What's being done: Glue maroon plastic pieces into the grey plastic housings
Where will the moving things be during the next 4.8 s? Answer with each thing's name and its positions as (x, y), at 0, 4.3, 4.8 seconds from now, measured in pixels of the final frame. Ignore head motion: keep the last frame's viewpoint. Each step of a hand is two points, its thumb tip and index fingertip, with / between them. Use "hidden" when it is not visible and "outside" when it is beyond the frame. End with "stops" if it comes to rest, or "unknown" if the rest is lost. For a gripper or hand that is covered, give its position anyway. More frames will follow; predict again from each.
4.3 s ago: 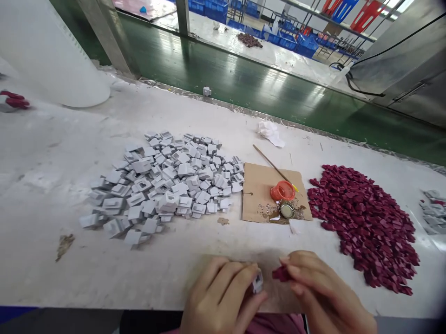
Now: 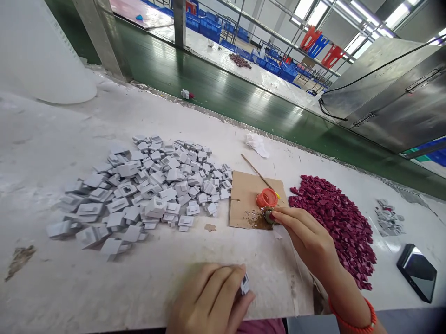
grey plastic housing: (244, 285) (196, 94) (196, 94)
maroon plastic piece: (272, 216) (201, 99) (201, 99)
right hand: (287, 223)/(272, 216) (291, 225)/(287, 214) (285, 224)/(273, 216)

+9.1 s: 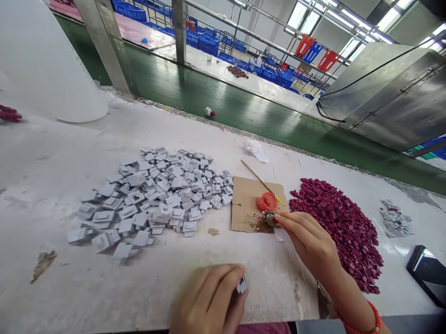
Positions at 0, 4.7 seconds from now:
grey plastic housing: (241, 285) (190, 111)
maroon plastic piece: (276, 220) (195, 113)
left hand: (235, 283)/(245, 274) (231, 293)/(241, 279)
right hand: (287, 227)/(275, 220) (264, 300)/(260, 292)

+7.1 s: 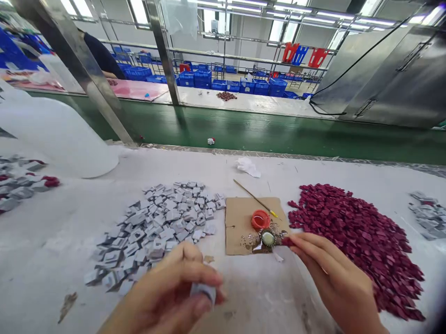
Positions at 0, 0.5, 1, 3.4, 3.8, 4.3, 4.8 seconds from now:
grey plastic housing: (203, 294) (220, 307) (233, 316) (215, 139) stops
maroon plastic piece: (286, 241) (278, 234) (278, 289) (219, 142) stops
grey plastic housing: hidden hidden hidden hidden (227, 185) (174, 332) hidden
maroon plastic piece: hidden hidden hidden (316, 249) (287, 240) (268, 235) (277, 273)
right hand: (299, 251)/(289, 242) (281, 245)/(268, 239) (269, 292)/(262, 285) (325, 259)/(319, 244) (295, 246)/(290, 237) (275, 241)/(267, 238) (283, 280)/(278, 269)

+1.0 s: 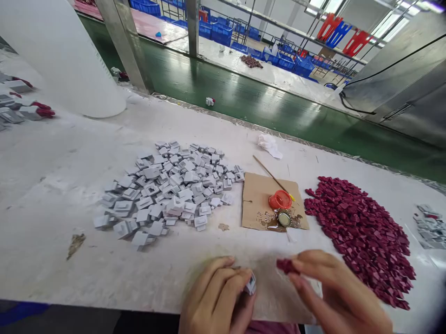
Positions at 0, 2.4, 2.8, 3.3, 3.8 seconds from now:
grey plastic housing: (250, 283) (240, 106) stops
maroon plastic piece: (284, 265) (243, 110) stops
grey plastic housing: hidden hidden (253, 157) (233, 300) hidden
maroon plastic piece: hidden (339, 237) (312, 224) (292, 216) (302, 253)
left hand: (240, 283)/(251, 279) (233, 175)/(236, 182) (241, 164)/(248, 163) (216, 290)/(246, 267) unknown
right hand: (291, 268)/(290, 262) (345, 248)/(345, 234) (320, 232)/(316, 222) (299, 223)/(290, 219) (305, 259)/(308, 249)

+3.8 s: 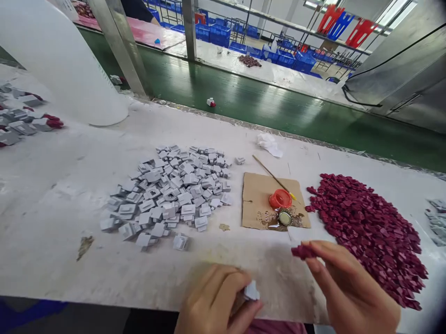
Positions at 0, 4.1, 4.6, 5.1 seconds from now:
maroon plastic piece: (302, 251) (216, 107) stops
grey plastic housing: hidden hidden (256, 287) (251, 276)
maroon plastic piece: hidden (289, 217) (300, 218) (298, 216)
right hand: (306, 258)/(307, 248) (297, 224)/(291, 216) (306, 220)/(303, 210) (300, 224)/(299, 212)

